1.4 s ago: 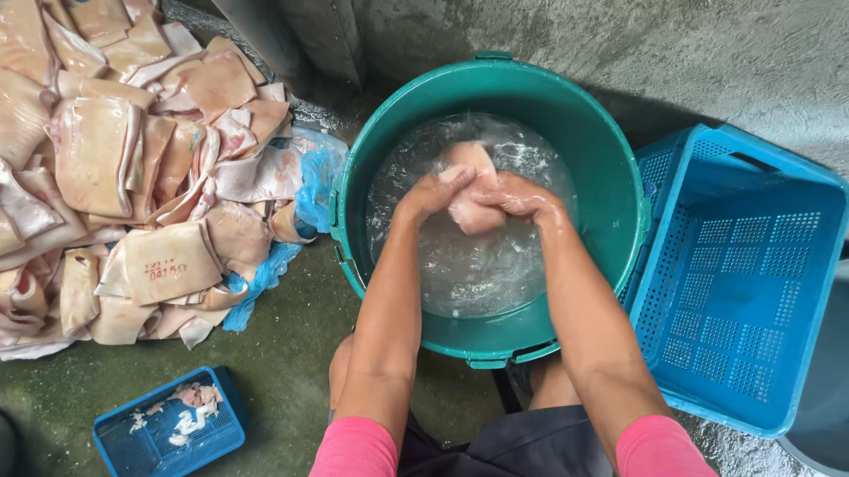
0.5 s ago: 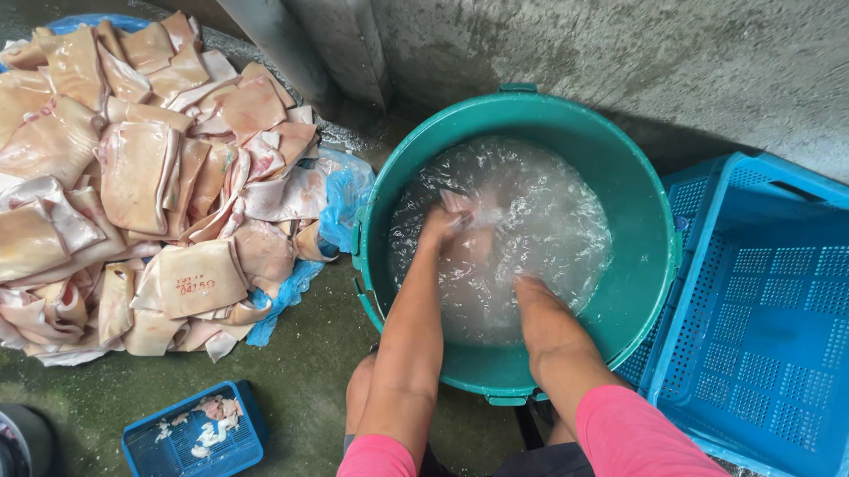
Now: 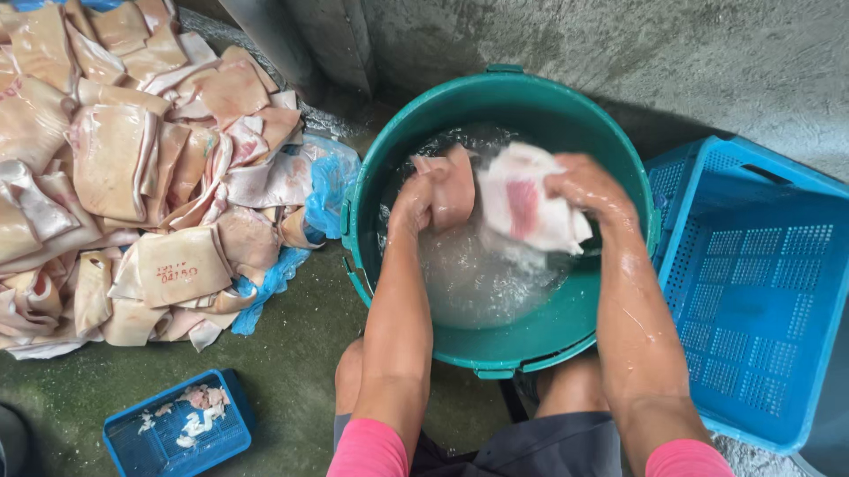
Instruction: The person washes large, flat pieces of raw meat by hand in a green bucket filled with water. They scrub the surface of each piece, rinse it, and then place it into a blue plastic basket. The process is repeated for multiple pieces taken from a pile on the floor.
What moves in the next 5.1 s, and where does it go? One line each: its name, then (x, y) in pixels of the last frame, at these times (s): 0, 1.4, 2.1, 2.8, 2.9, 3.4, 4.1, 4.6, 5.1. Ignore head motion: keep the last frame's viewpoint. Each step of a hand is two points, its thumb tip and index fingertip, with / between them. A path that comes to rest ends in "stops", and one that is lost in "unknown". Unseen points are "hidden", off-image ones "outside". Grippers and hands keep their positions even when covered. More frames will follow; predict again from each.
stack of raw pork skin pieces: (448, 186) (461, 221) (482, 198) (459, 159) (461, 161) (479, 208) (457, 217) (453, 202) (464, 211)
left hand: (444, 170)/(450, 168) (448, 210)/(457, 208) (441, 210)/(451, 205) (428, 182)/(436, 154) (432, 176)/(440, 160) (450, 192)/(450, 196) (438, 207)/(453, 204) (433, 209)/(447, 204) (435, 198)/(453, 190)
right hand: (540, 192)/(537, 187) (461, 205)/(477, 187) (520, 189)/(528, 167) (521, 203)/(529, 185) (518, 200)/(512, 193) (510, 193)/(493, 199) (469, 190)/(464, 183) (477, 192)/(485, 186) (484, 240)/(482, 205)

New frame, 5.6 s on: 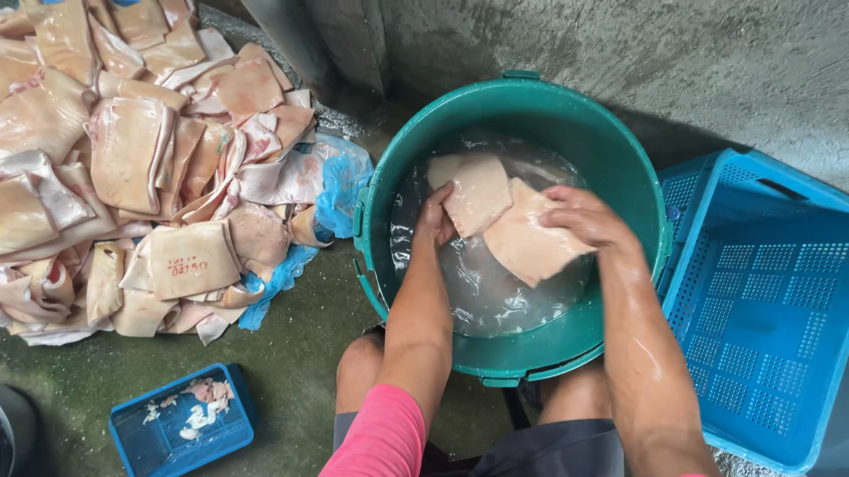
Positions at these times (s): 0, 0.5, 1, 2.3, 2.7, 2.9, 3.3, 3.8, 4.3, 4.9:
stack of raw pork skin pieces: (488, 205) (473, 192) (456, 190) (488, 195) (486, 189) (487, 199) (491, 207) (497, 202) (496, 209) (560, 179)
left hand: (451, 182)/(469, 183) (450, 185)/(472, 183) (436, 188)/(464, 183) (471, 182)/(489, 189) (444, 180)/(469, 180) (453, 186)/(475, 194) (456, 199)/(476, 204) (486, 194)/(480, 193) (488, 200)/(478, 187) (526, 199)/(510, 154)
right hand: (544, 219)/(540, 200) (495, 192)/(506, 172) (474, 203)/(482, 164) (545, 168)/(551, 157) (463, 245)/(463, 217) (521, 173)/(534, 167) (464, 220)/(464, 185) (505, 193)/(505, 182) (499, 212)/(495, 210) (566, 202)/(566, 175)

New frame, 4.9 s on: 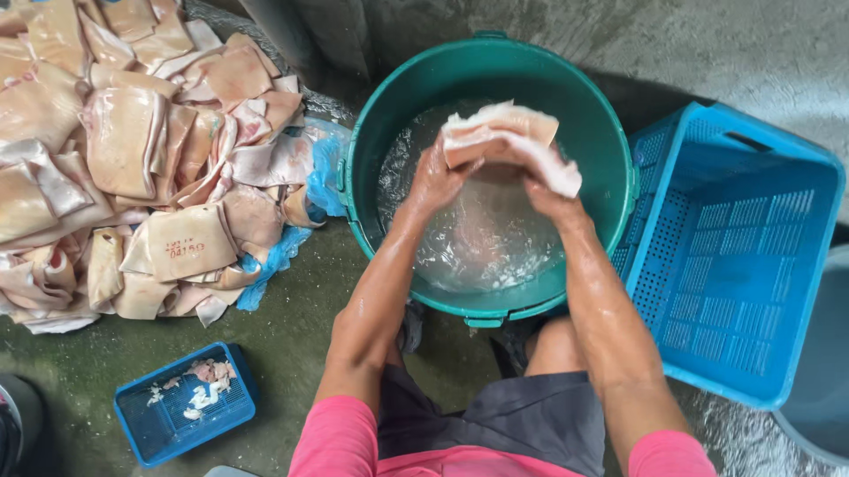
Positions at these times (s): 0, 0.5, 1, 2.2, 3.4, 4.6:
stack of raw pork skin pieces: (509, 143) (502, 158) (501, 160) (514, 169) (643, 243) (713, 227)
left hand: (481, 164)/(463, 124) (471, 174)/(458, 141) (468, 173)/(453, 137) (494, 176)/(485, 143) (652, 228)/(640, 214) (702, 249)/(755, 210)
right hand: (518, 164)/(514, 139) (504, 165)/(493, 147) (499, 165)/(489, 145) (520, 181)/(515, 159) (666, 240)/(670, 241) (701, 253)/(766, 243)

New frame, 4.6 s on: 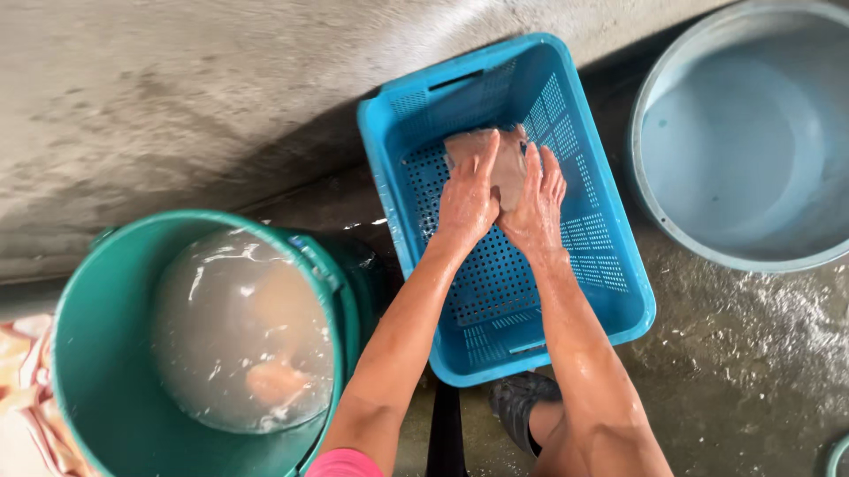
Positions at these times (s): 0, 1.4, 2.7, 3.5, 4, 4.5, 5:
stack of raw pork skin pieces: (488, 162) (433, 217) stops
stack of red-stamped raw pork skin pieces: hidden hidden (237, 276) (277, 282) (266, 281) (290, 293) (253, 298)
left hand: (491, 193)/(491, 131) (265, 329)/(239, 298) (221, 292)/(220, 285) (265, 294)/(271, 288) (269, 295)/(285, 281) (291, 287)/(305, 280) (237, 302)/(240, 292)
right hand: (494, 196)/(532, 147) (353, 273)/(354, 252) (345, 337)/(359, 319) (359, 278)/(366, 263) (262, 293)/(266, 281) (276, 299)/(252, 279) (372, 257)/(379, 247)

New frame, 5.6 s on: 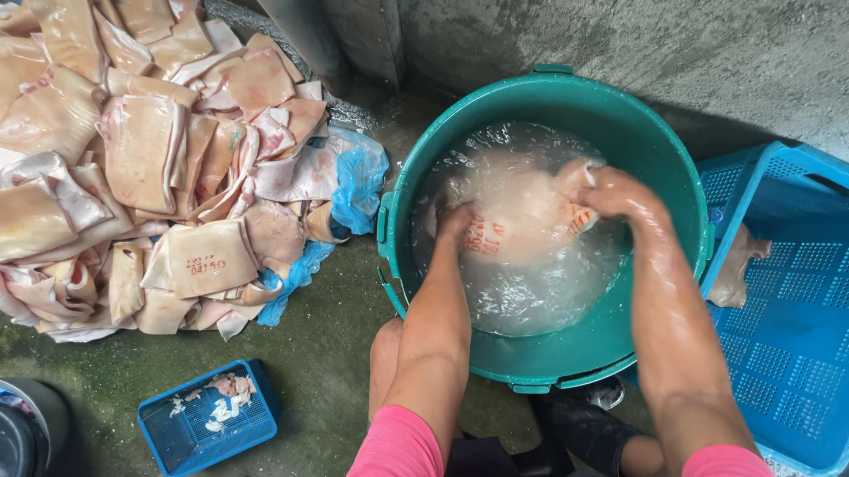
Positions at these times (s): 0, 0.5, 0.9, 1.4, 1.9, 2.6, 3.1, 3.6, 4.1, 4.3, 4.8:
stack of red-stamped raw pork skin pieces: (511, 212) (511, 208) (479, 203) (514, 184) (499, 217) (510, 202) (510, 229) (529, 179) (595, 138) stops
left hand: (475, 204)/(475, 205) (484, 199)/(496, 205) (478, 196)/(481, 200) (510, 192)/(497, 167) (487, 204)/(493, 207) (479, 197)/(498, 201) (501, 210)/(493, 208) (505, 180)/(501, 141) (557, 172)/(541, 135) stops
right hand: (572, 201)/(570, 192) (526, 180)/(532, 161) (484, 207)/(495, 185) (525, 248)/(537, 246) (530, 247)/(540, 245) (537, 200)/(531, 194) (514, 223)/(531, 223) (550, 194)/(556, 157) (583, 190)/(606, 162) (586, 189)/(614, 161) (591, 185)/(618, 160)

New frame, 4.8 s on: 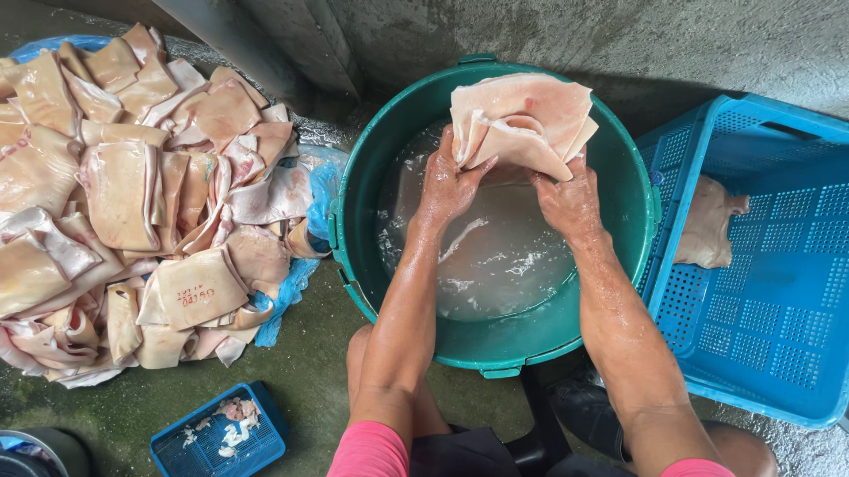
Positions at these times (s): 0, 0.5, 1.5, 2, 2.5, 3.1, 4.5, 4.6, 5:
stack of red-stamped raw pork skin pieces: (523, 123) (524, 121) (529, 173) (735, 182) (721, 238) (664, 215) (699, 228) stops
left hand: (494, 158)/(472, 122) (497, 161)/(472, 120) (502, 215)/(492, 185) (697, 233)/(688, 178) (730, 244)/(709, 208) (659, 213)/(629, 181) (729, 165)/(759, 108) (665, 165)/(682, 108) (476, 203)/(477, 161)
right hand: (529, 167)/(552, 139) (532, 169)/(556, 141) (563, 210)/(586, 175) (757, 243)/(811, 219) (746, 267)/(778, 256) (690, 224)/(705, 210) (734, 163)/(809, 116) (672, 160)/(734, 106) (483, 176)/(498, 125)

